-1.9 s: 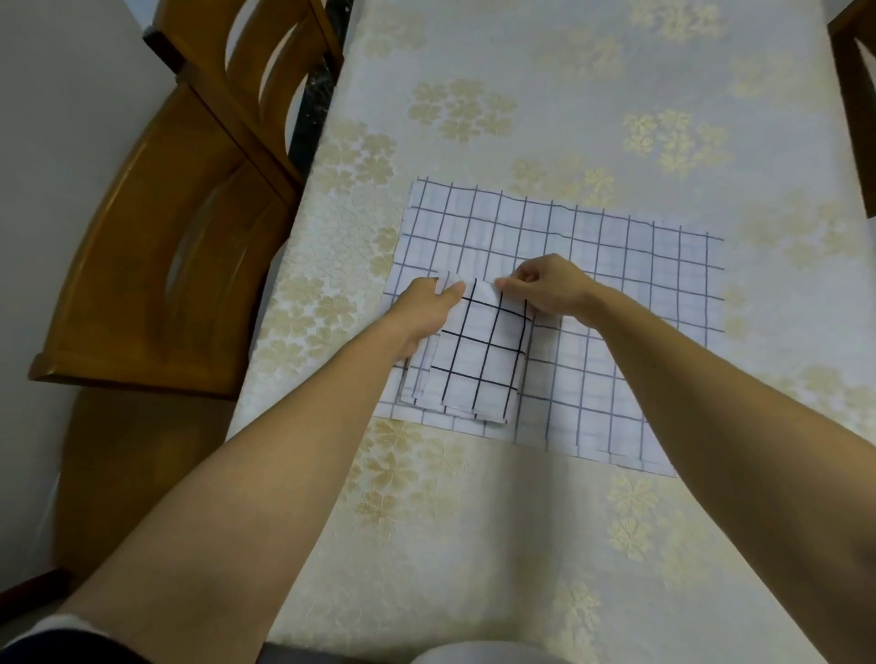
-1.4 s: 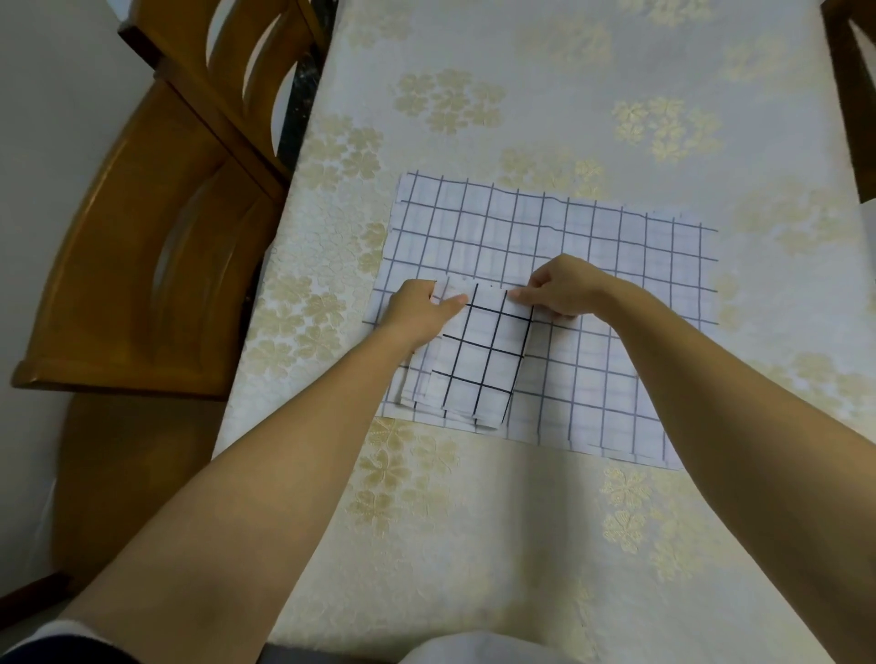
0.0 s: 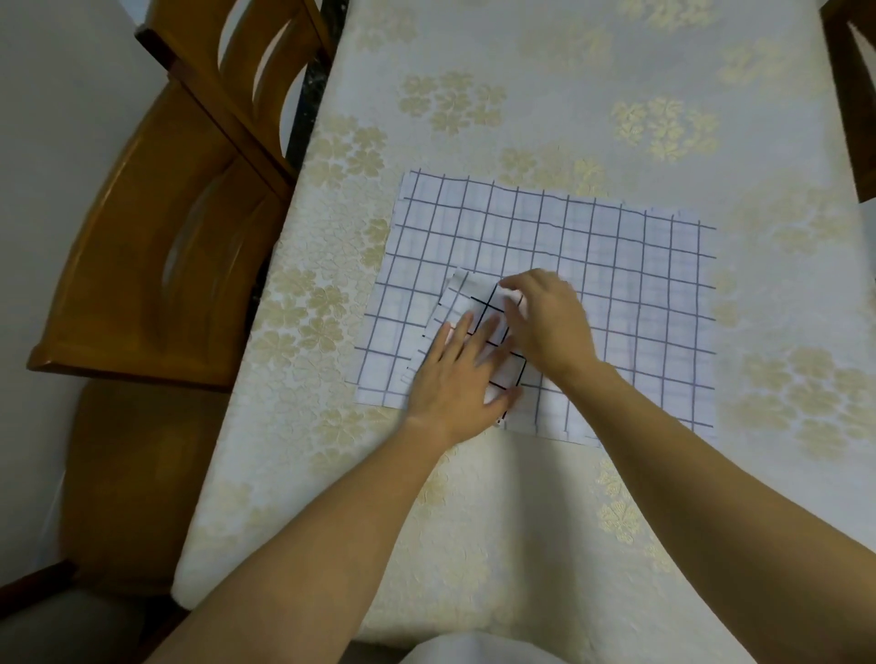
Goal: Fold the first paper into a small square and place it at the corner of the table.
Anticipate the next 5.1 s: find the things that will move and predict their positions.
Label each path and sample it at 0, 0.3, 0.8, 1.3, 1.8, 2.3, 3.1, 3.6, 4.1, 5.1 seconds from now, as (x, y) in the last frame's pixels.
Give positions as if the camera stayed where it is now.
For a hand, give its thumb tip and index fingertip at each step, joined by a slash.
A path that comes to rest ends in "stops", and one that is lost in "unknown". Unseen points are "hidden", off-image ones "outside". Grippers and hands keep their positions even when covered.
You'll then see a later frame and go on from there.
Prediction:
small folded white grid paper: (476, 348) (476, 345) (479, 337) (473, 347) (479, 339) (479, 348) (612, 413) (715, 459) (746, 507) outside
left hand: (519, 384)/(506, 331) (511, 385)/(493, 323) (525, 392)/(490, 319) (500, 380)/(466, 334) (525, 391)/(466, 322) (534, 403)/(479, 322) (651, 371)/(620, 320) (717, 378)/(705, 381) (714, 438)/(618, 363) outside
right hand: (509, 299)/(505, 283) (451, 351)/(440, 322) (481, 303)/(480, 263) (455, 348)/(442, 311) (472, 303)/(469, 260) (506, 310)/(532, 307) (630, 348)/(650, 311) (774, 429)/(764, 442) outside/(819, 470) outside

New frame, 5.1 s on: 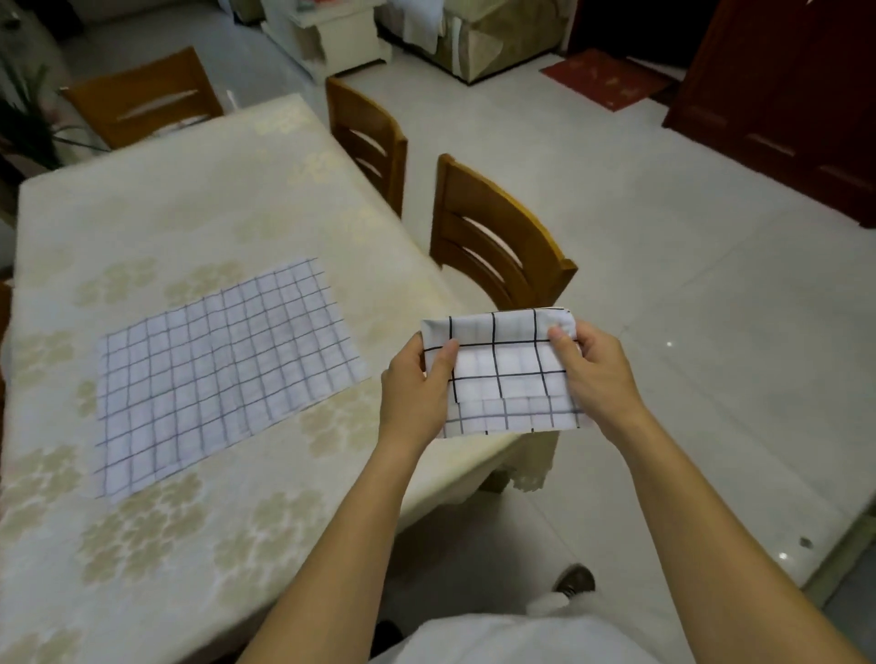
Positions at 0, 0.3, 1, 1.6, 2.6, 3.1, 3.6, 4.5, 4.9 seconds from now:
small folded white grid paper: (501, 372) (656, 316) (750, 128) (612, 80) outside (372, 4) outside (220, 90) (260, 146)
left hand: (451, 339)/(454, 337) (640, 271)/(644, 293) (731, 68)/(735, 90) (598, 30)/(604, 40) outside outside outside (217, 57)/(222, 61) (252, 119)/(256, 127)
right hand: (553, 324)/(540, 335) (745, 265)/(731, 297) (837, 56)/(819, 87) (661, 14)/(654, 36) outside outside outside (199, 46)/(195, 51) (243, 101)/(242, 107)

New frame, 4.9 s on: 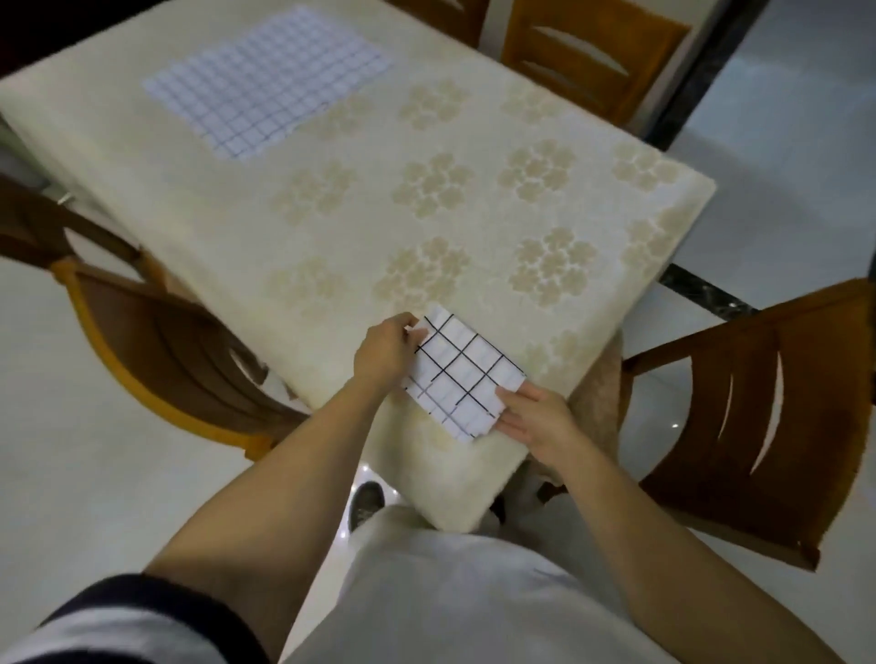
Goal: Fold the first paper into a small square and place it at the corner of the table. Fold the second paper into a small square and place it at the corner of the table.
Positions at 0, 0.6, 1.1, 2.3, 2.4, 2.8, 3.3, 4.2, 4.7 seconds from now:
small folded white grid paper: (456, 372) (457, 392) (450, 396) (444, 388) stops
left hand: (420, 326)/(418, 330) (424, 347)/(413, 328) (463, 365)/(451, 330) (155, 369)/(161, 369) (52, 409)/(69, 410) outside outside outside outside
right hand: (496, 396)/(493, 387) (493, 424)/(520, 446) (475, 410)/(473, 365) (291, 325)/(291, 316) (201, 350)/(205, 343) outside outside outside outside

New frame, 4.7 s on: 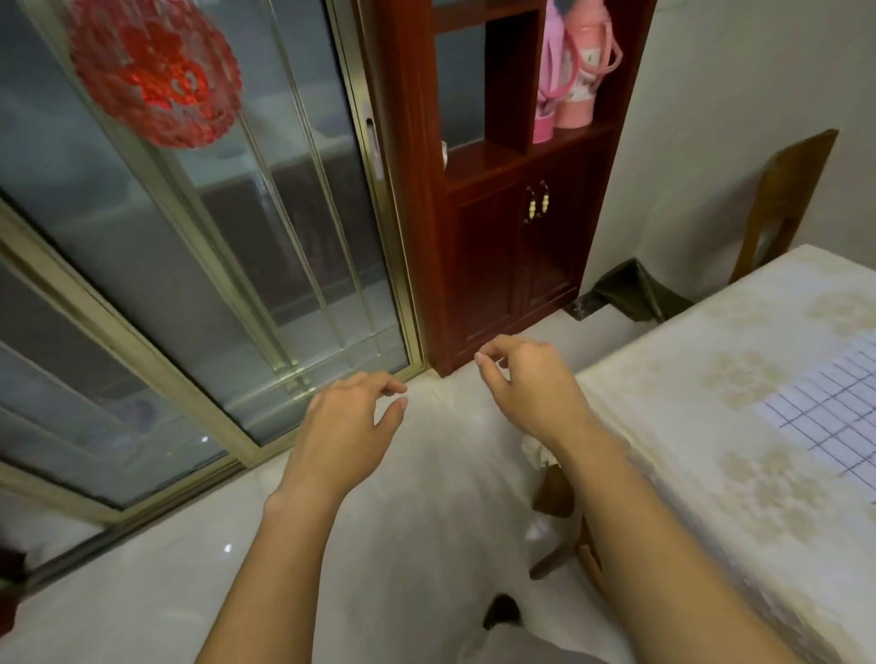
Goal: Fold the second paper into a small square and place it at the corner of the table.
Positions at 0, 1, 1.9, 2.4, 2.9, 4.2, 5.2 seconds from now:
white paper sheet with black grid: (838, 418) (838, 418) (838, 418) (838, 418) (838, 418) (871, 443) (845, 459)
left hand: (404, 396)/(405, 389) (471, 167)/(475, 169) (635, 139)/(638, 142) (794, 161)/(797, 167) outside (848, 377)/outside outside
right hand: (477, 353)/(475, 355) (507, 170)/(509, 181) (673, 144)/(672, 154) (830, 174)/(826, 186) outside (841, 376)/outside (857, 461)/(875, 507)

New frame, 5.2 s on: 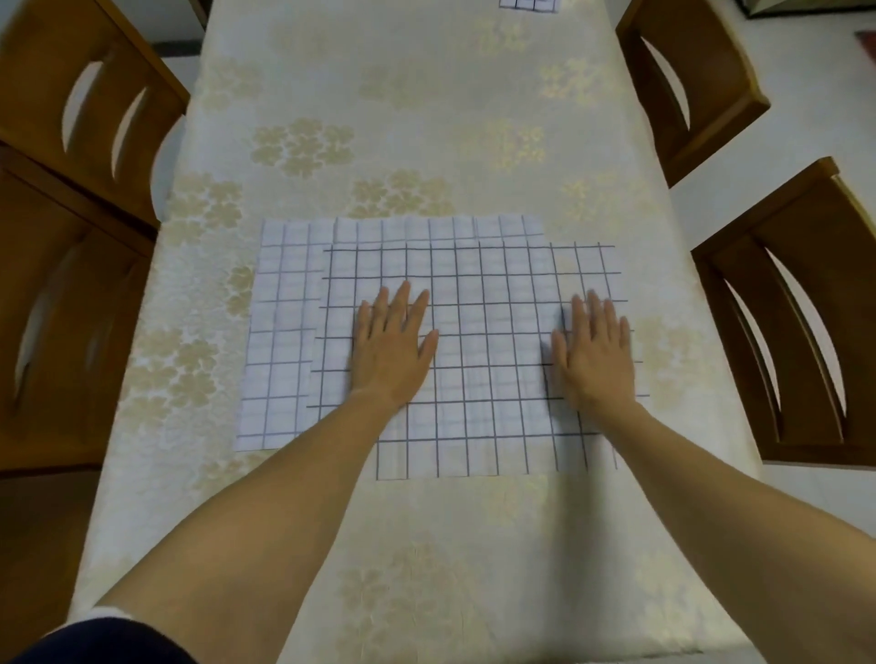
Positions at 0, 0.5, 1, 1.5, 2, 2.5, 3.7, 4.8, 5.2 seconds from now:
white paper sheet with black grid: (472, 356) (466, 359) (477, 353) (475, 361) (481, 350) (473, 350) (402, 349) (399, 356) (395, 356)
left hand: (432, 330)/(417, 288) (481, 350)/(464, 301) (480, 348)/(463, 301) (474, 344)/(455, 298) (470, 316)/(463, 276) (448, 301)/(443, 264) (329, 306)/(320, 281) (403, 349)/(384, 311) (450, 362)/(445, 321)
right hand: (560, 332)/(582, 301) (587, 338)/(619, 317) (606, 335)/(620, 353) (626, 283)/(611, 308) (629, 295)/(605, 297) (545, 263)/(531, 234) (411, 357)/(420, 309) (425, 350)/(434, 308) (455, 329)/(464, 292)

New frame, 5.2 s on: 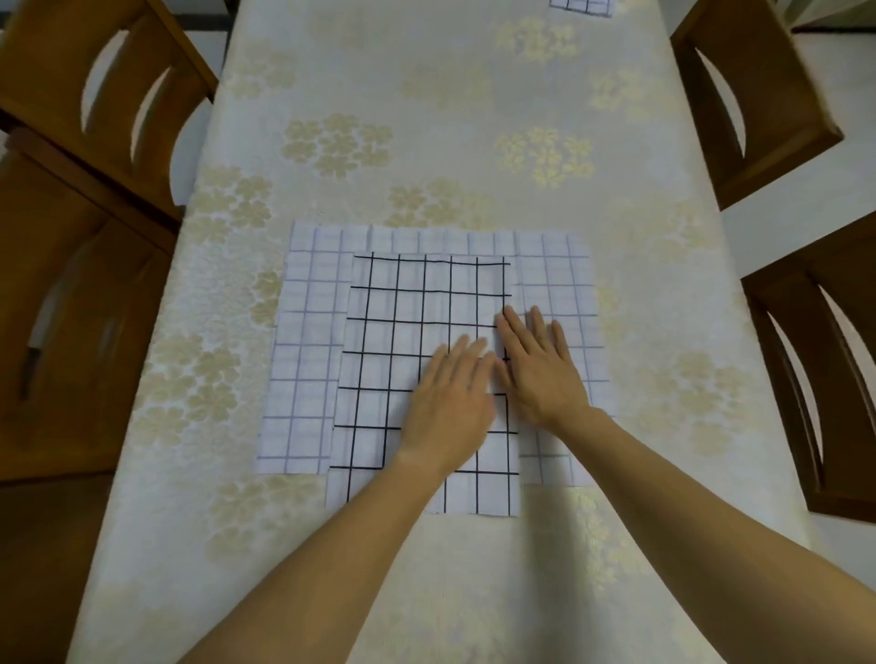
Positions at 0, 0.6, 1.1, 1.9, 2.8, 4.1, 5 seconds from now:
white paper sheet with black grid: (427, 378) (432, 373) (434, 374) (493, 468) (490, 417) (487, 420) (482, 415)
left hand: (489, 392)/(485, 347) (532, 439)/(509, 361) (489, 386)/(521, 359) (492, 370)/(472, 368) (405, 331)/(400, 334) (467, 417)/(441, 365) (471, 382)/(453, 333)
right hand: (497, 357)/(504, 315) (505, 291)/(514, 254) (500, 411)/(519, 434) (567, 391)/(572, 401) (589, 326)/(581, 315) (508, 410)/(516, 365) (576, 339)/(601, 316)

